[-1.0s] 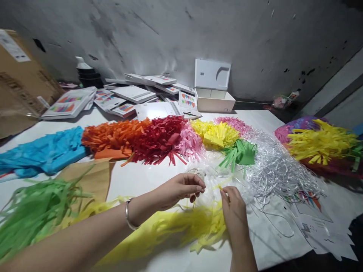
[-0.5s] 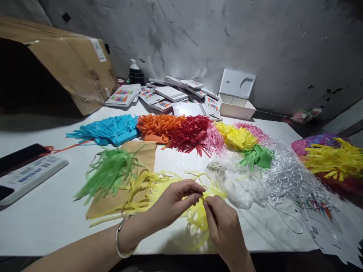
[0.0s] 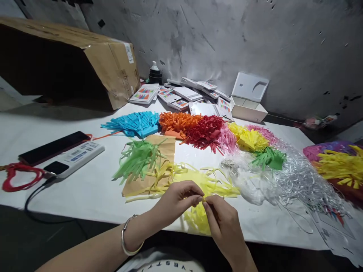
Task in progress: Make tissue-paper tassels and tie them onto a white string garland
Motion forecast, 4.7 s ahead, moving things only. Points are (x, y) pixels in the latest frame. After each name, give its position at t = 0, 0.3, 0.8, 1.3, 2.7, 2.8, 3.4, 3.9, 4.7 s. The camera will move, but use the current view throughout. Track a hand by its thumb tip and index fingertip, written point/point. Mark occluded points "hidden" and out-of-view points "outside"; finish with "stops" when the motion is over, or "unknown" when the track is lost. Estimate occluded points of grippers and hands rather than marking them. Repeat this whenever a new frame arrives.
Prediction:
yellow tissue-paper tassel: (198, 217) (187, 220) (141, 180) (133, 170) stops
yellow fringed tissue sheet: (189, 180) (189, 180) (189, 180) (199, 190) (198, 191) (198, 191) (194, 196) (195, 196) (194, 199)
left hand: (202, 198)/(203, 201) (192, 200)/(191, 206) (137, 146)/(143, 145) (185, 198)/(186, 200) (190, 183)/(188, 188) (189, 183)/(188, 188) (188, 197)/(188, 201) (188, 187)/(184, 193) (185, 195)/(183, 200)
right hand: (207, 205)/(202, 208) (196, 208)/(193, 212) (198, 200)/(196, 188) (209, 205)/(206, 190) (206, 193)/(202, 189) (199, 201)/(195, 198) (201, 201)/(197, 203) (203, 192)/(202, 192) (204, 199)/(202, 202)

